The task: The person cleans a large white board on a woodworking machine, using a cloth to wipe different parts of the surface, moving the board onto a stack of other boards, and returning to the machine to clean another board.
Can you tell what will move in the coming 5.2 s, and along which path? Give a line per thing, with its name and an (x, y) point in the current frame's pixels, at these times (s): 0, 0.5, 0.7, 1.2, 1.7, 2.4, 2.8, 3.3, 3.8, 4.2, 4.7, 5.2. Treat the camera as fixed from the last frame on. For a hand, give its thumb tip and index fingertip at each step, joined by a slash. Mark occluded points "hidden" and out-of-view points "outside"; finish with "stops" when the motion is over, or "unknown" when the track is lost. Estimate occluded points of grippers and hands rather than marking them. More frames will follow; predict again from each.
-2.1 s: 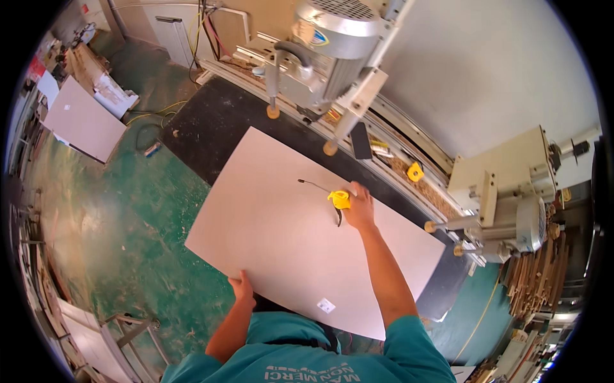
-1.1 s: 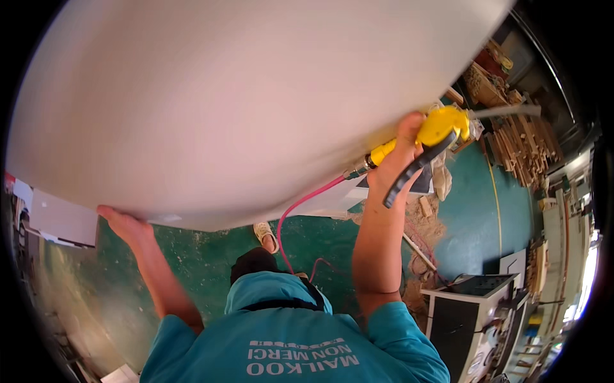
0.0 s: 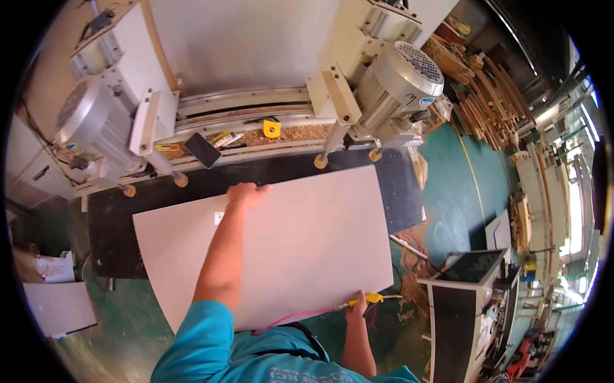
large white board with small label: (273, 254) (263, 241) (271, 227) (263, 215) (267, 225) stops
yellow air blow gun with pink hose: (373, 299) (373, 283) (384, 271) (397, 257) (380, 262) (295, 233) (296, 222) (300, 216) stops
black smartphone: (202, 149) (202, 149) (202, 149) (202, 149) (202, 149) (218, 119) (236, 125) stops
yellow tape measure: (272, 127) (272, 127) (272, 127) (272, 127) (272, 127) (272, 127) (273, 126) (288, 140) (229, 188) (259, 159) (269, 158) (264, 164)
drill head with silver motor: (96, 124) (96, 124) (96, 124) (96, 124) (96, 124) (96, 124) (96, 124) (96, 124) (96, 124) (95, 122) (116, 108) (147, 94)
left hand: (269, 188)/(253, 195) (188, 289)/(178, 283) (186, 303)/(192, 300) (189, 284)/(190, 284) (223, 221)/(218, 219) (227, 128)/(205, 108) (268, 127)/(256, 126) (290, 139)/(280, 134) (146, 218)/(148, 219) (85, 162)/(94, 157) (105, 152)/(112, 156) (124, 148)/(132, 154)
right hand: (360, 291)/(358, 291) (358, 275)/(358, 277) (368, 262)/(369, 264) (392, 266)/(397, 263) (371, 273)/(373, 273) (292, 238)/(301, 243) (305, 230)/(306, 222) (296, 176)/(298, 148) (233, 194)/(234, 192) (256, 162)/(259, 160) (263, 162)/(266, 161) (265, 161)/(266, 158)

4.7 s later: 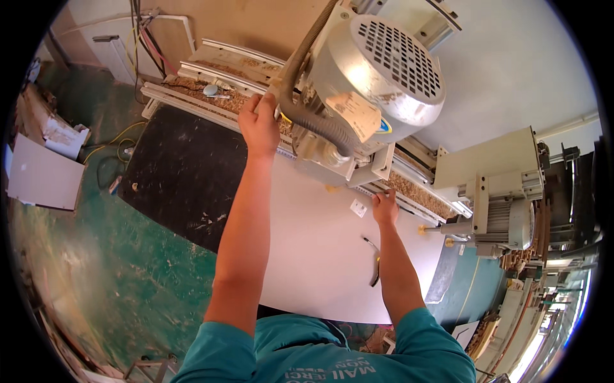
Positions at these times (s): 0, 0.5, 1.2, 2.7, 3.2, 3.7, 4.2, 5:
yellow air blow gun with pink hose: (378, 259) (378, 259) (378, 259) (387, 375) (361, 366) (368, 380) outside outside
yellow tape measure: (384, 198) (380, 203) (375, 210) (405, 179) stops
drill head with silver motor: (369, 86) (400, 104) (374, 113) stops
left hand: (269, 95)/(274, 106) (295, 110)/(295, 121) (266, 234)/(258, 222) (284, 301)/(318, 282) (317, 307)/(343, 292) (330, 313)/(360, 291) (355, 286)/(374, 271) (376, 303)/(392, 292)
right hand: (374, 196)/(376, 196) (377, 197)/(378, 194) (367, 205)/(372, 193) (380, 375)/(387, 374) (362, 370)/(363, 364) outside/(369, 381) outside outside

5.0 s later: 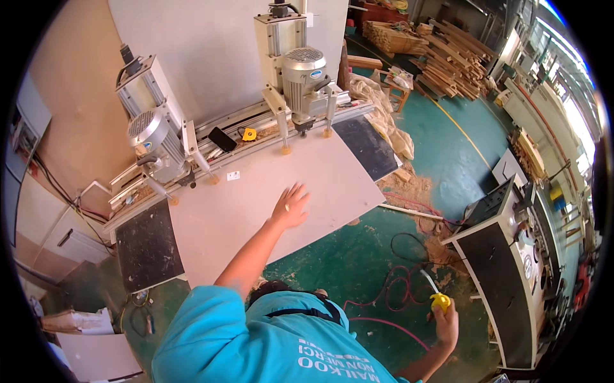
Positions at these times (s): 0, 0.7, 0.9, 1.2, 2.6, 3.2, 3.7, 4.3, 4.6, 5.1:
large white board with small label: (272, 201) (272, 201) (264, 205) (269, 212) (246, 165) (255, 216) (271, 234) (270, 247) (264, 243) (223, 296)
yellow air blow gun with pink hose: (440, 303) (410, 222) (315, 274) (288, 291) (421, 174) (362, 289) (335, 268) (347, 151) stops
left hand: (302, 214)/(303, 197) (182, 295)/(181, 298) (184, 279)/(192, 281) (203, 281)/(206, 285) (175, 200)/(183, 193) (221, 279)/(234, 259) (256, 300)/(253, 287) (245, 323)/(249, 318) (249, 317)/(256, 313) (250, 379)/(245, 368)
right hand: (435, 306)/(435, 303) (405, 228)/(414, 222) (326, 272)/(329, 265) (303, 294)/(310, 282) (401, 173)/(400, 182) (367, 285)/(355, 275) (341, 274)/(343, 265) (338, 154)/(337, 142) (316, 142)/(319, 140) (237, 165)/(239, 158)

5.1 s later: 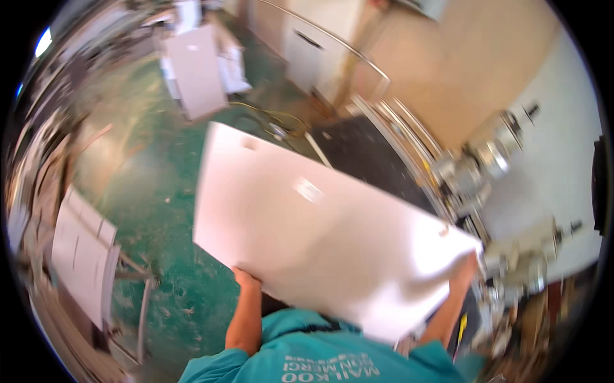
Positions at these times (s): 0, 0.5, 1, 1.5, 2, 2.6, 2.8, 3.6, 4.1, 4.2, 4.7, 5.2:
large white board with small label: (321, 235) (219, 156) (162, 111) (143, 95) (119, 84) (122, 67) (131, 55) (156, 51) (156, 51) (156, 51) (168, 54) (171, 58)
left hand: (234, 264)/(244, 257) (160, 208)/(169, 202) (129, 177)/(136, 176) (126, 149)/(134, 145) (125, 115)/(130, 111) (112, 78)/(115, 78) (126, 58)/(128, 59) (158, 51)/(156, 51) (161, 47)/(159, 48) (162, 47)/(162, 48) (166, 55)/(168, 58) (170, 60)/(172, 62)
right hand: (473, 256)/(472, 252) (384, 141)/(387, 148) (253, 51)/(261, 58) (158, 58)/(161, 55) (119, 58)/(116, 57) (117, 59)/(115, 56) (127, 54)/(128, 51) (151, 52)/(154, 48) (153, 52)/(156, 49) (154, 52)/(157, 49) (148, 54)/(152, 51) (107, 116)/(108, 120)

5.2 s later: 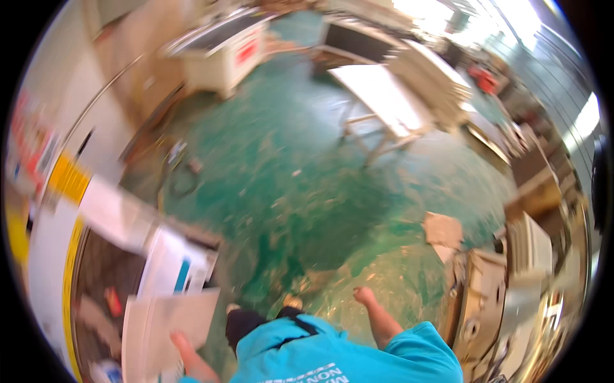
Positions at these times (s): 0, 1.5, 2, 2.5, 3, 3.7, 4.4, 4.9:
white board with printed logo: (382, 96) (396, 86) (387, 83) (380, 81) (363, 60) (304, 28) (258, 29) (251, 30)
left hand: (171, 327)/(172, 324) (308, 114)/(306, 114) (317, 82)/(316, 83) (351, 74)/(345, 75) (332, 61)/(328, 65) (270, 35)/(268, 41) (238, 51)/(238, 56) (256, 45)/(256, 47)
right hand: (352, 295)/(350, 290) (411, 150)/(415, 153) (405, 150)/(410, 158) (380, 143)/(375, 148) (374, 118)/(366, 127) (350, 60)/(348, 65) (284, 30)/(287, 33) (263, 22)/(258, 20)

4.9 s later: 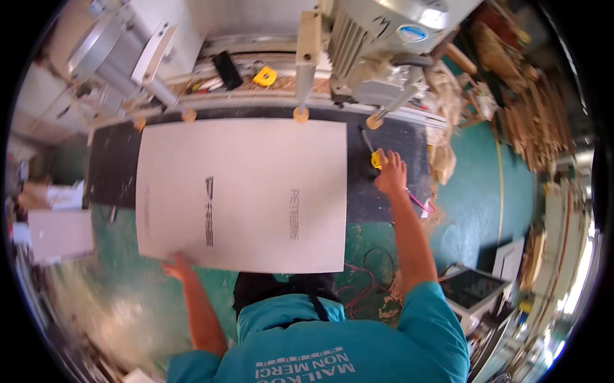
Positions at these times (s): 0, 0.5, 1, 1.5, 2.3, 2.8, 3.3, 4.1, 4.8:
yellow air blow gun with pink hose: (377, 160) (409, 199) (294, 258) (199, 190) (373, 314) (258, 287) (172, 255) (199, 277) (166, 271)
thin metal blade: hidden hidden hidden hidden hidden hidden outside (351, 138) (309, 133)
left hand: (176, 250)/(162, 257) (279, 263)/(272, 261) (190, 254)/(190, 258) (154, 251)/(162, 252) (271, 286)/(269, 283) (272, 294)/(270, 284) (182, 255)/(182, 254) (210, 275)/(209, 274) (179, 274)/(175, 267)
right hand: (381, 177)/(381, 154) (393, 222)/(396, 216) (290, 256)/(293, 256) (193, 211)/(201, 211) (360, 314)/(361, 312) (379, 266)/(385, 250) outside (351, 140)/(353, 140) (306, 134)/(306, 134)

